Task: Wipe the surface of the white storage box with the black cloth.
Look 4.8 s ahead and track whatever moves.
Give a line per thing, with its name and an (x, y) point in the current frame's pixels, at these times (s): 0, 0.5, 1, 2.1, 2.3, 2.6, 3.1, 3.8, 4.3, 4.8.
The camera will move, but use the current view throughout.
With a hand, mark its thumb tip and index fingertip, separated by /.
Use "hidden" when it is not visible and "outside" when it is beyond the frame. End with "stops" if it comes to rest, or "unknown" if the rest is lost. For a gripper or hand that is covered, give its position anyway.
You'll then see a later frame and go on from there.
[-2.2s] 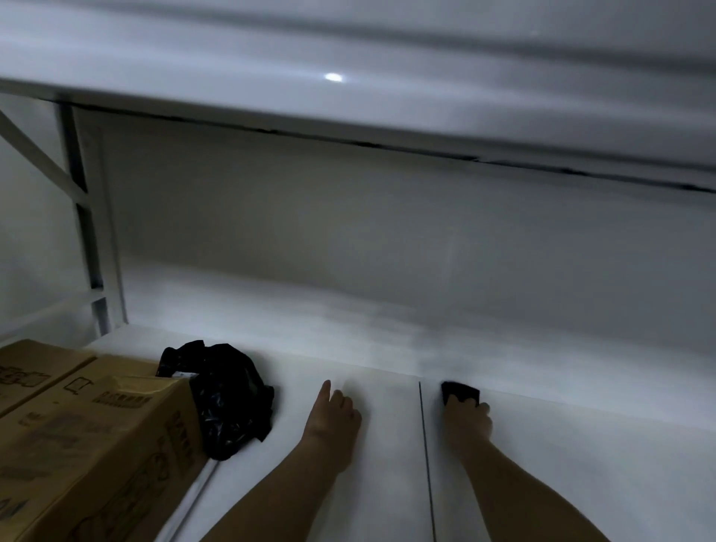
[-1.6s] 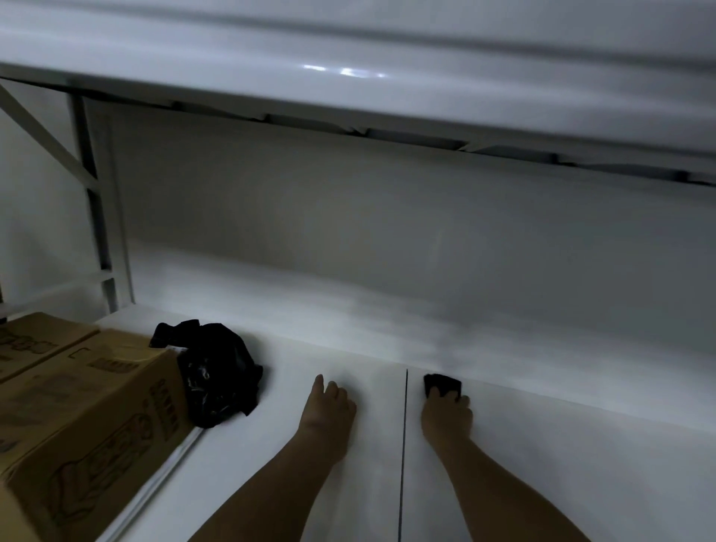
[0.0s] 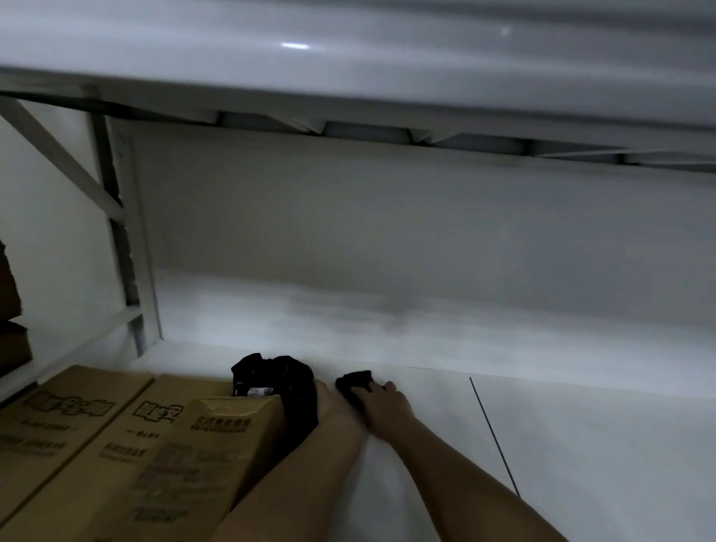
black cloth: (354, 386) (328, 378) (348, 384) (365, 396) (350, 406) (428, 399) (460, 401) (510, 410) (481, 412) (468, 426)
right hand: (367, 406)/(358, 382) (331, 407)/(323, 381) (363, 400)/(348, 380) (371, 416)/(362, 389) (364, 441)/(344, 428) (431, 420)/(425, 395) (468, 422)/(460, 396) (512, 436)/(507, 411) (491, 436)/(479, 411) (485, 451)/(467, 417)

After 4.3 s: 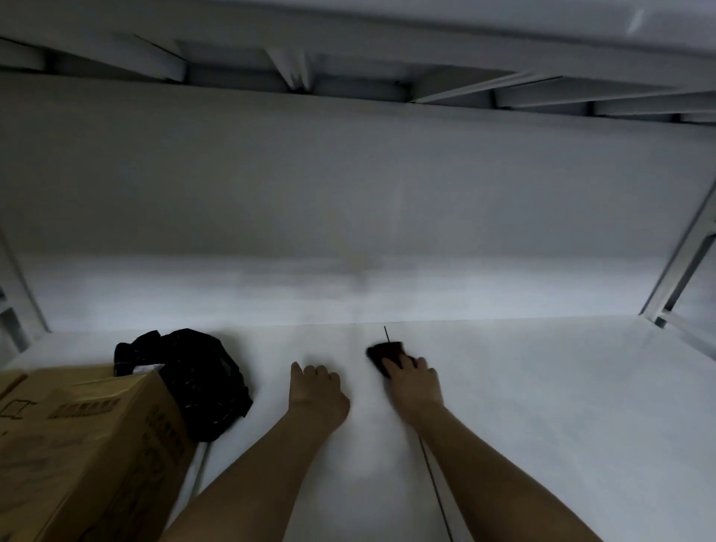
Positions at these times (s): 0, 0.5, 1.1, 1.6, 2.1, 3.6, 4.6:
black cloth: (386, 355) (372, 370) (379, 383) (316, 394) (315, 385) (253, 393) (253, 406)
left hand: (337, 385)/(326, 369) (348, 405)/(328, 375) (329, 418)/(314, 382) (298, 432)/(281, 393) (278, 430)/(274, 403) (223, 435)/(240, 388) (235, 438)/(247, 391)
right hand: (393, 375)/(386, 355) (387, 389)/(373, 362) (390, 439)/(384, 419) (325, 420)/(316, 387) (322, 409)/(316, 378) (280, 406)/(257, 400) (265, 439)/(245, 430)

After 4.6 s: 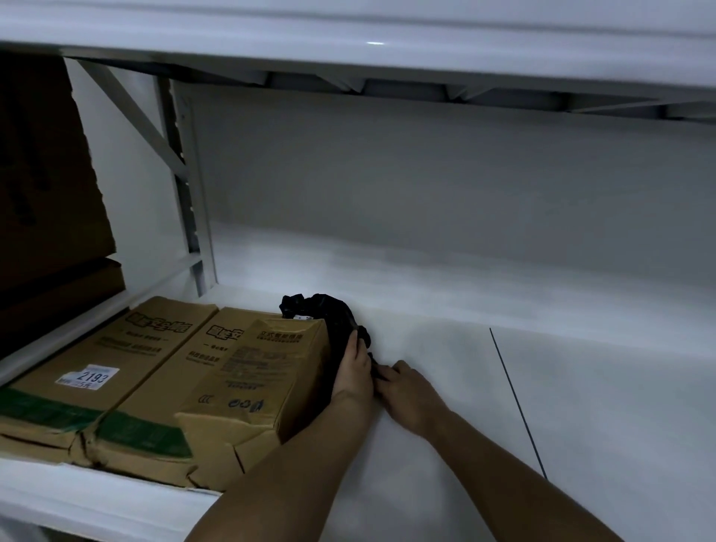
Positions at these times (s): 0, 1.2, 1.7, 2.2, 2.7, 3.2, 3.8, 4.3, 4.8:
black cloth: (375, 370) (393, 394) (427, 391) (462, 393) (581, 424) (578, 435) (576, 445) (496, 422) (418, 411)
left hand: (364, 391)/(373, 355) (378, 415)/(393, 374) (412, 416)/(424, 376) (445, 430)/(451, 386) (486, 442)/(475, 401) (483, 450)/(477, 407) (479, 457)/(471, 413) (424, 437)/(417, 394) (397, 428)/(394, 392)
right hand: (383, 400)/(367, 388) (409, 423)/(387, 416) (437, 424)/(419, 417) (478, 440)/(460, 406) (578, 448)/(575, 427) (579, 462)/(571, 431) (573, 480)/(569, 446) (508, 450)/(491, 419) (430, 463)/(415, 452)

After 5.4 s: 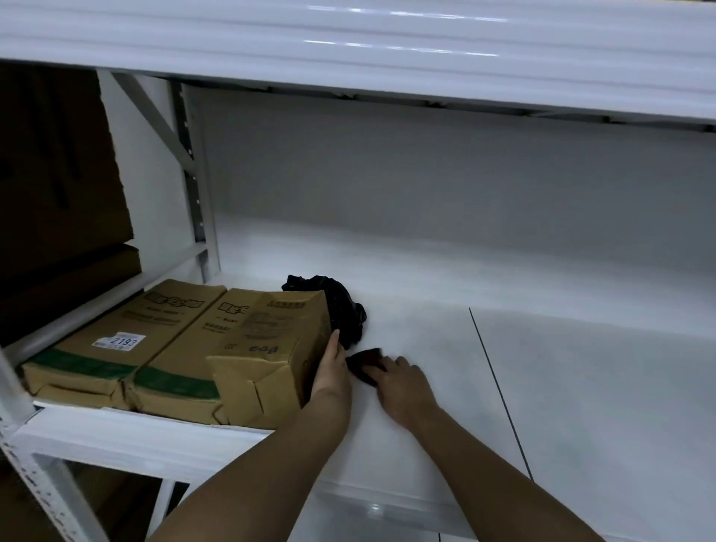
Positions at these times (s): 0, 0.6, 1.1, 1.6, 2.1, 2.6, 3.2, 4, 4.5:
black cloth: (365, 364) (361, 384) (355, 387) (361, 391) (405, 401) (509, 406) (540, 428) (447, 436) (420, 408)
left hand: (333, 398)/(346, 362) (328, 405)/(346, 368) (331, 408)/(349, 368) (342, 412)/(349, 376) (377, 414)/(377, 384) (396, 418)/(399, 380) (425, 428)/(431, 402) (378, 450)/(377, 429) (349, 458)/(357, 439)
right hand: (383, 403)/(367, 375) (379, 404)/(364, 394) (360, 407)/(345, 399) (371, 441)/(356, 413) (412, 438)/(394, 404) (517, 426)/(504, 390) (556, 458)/(541, 414) (457, 519)/(443, 463) (422, 435)/(423, 396)

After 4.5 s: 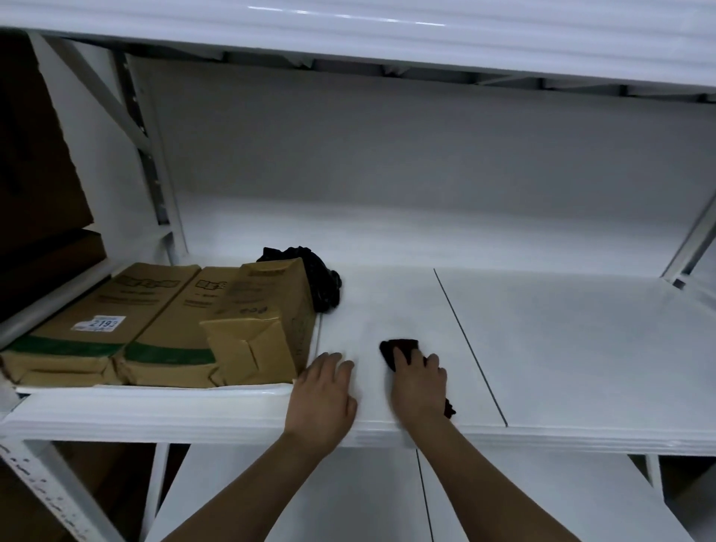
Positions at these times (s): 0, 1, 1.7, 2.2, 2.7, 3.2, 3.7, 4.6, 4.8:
black cloth: (399, 353) (338, 390) (418, 376) (458, 371) (448, 384) (481, 400) (369, 403) (354, 409) (393, 412)
left hand: (343, 397)/(348, 384) (297, 375)/(321, 350) (339, 388)/(361, 360) (374, 386)/(383, 369) (395, 389)/(402, 373) (387, 385)/(393, 369) (336, 386)/(353, 365) (326, 393)/(346, 370) (360, 394)/(383, 372)
right hand: (403, 375)/(401, 343) (360, 413)/(332, 391) (429, 414)/(413, 383) (478, 411)/(459, 381) (478, 416)/(452, 386) (503, 436)/(484, 403) (380, 439)/(362, 404) (366, 439)/(342, 413) (414, 443)/(391, 412)

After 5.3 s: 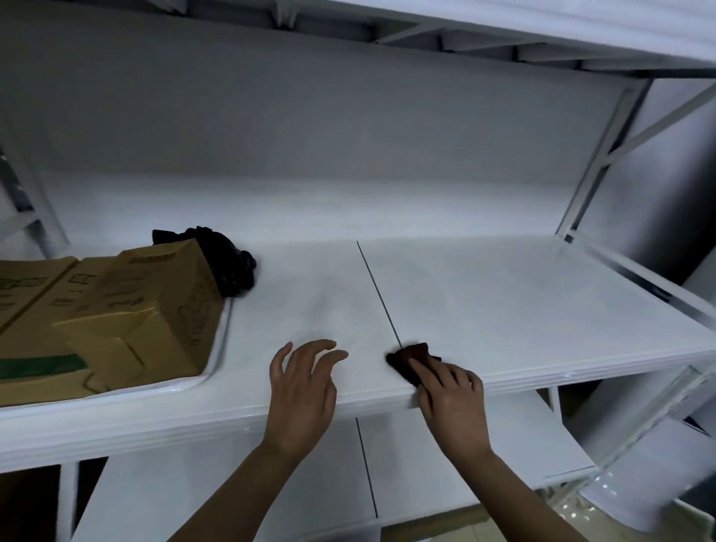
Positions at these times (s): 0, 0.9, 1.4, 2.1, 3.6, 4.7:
black cloth: (411, 362) (364, 307) (344, 284) (312, 257) (361, 261) (224, 177)
left hand: (321, 375)/(343, 353) (264, 339)/(281, 315) (280, 301)/(277, 274) (276, 262)/(279, 250) (278, 259)/(276, 244) (211, 139)/(235, 157)
right hand: (427, 385)/(415, 363) (244, 358)/(242, 326) (342, 299)/(344, 280) (305, 271)/(313, 253) (357, 241)/(360, 244) (223, 155)/(207, 137)

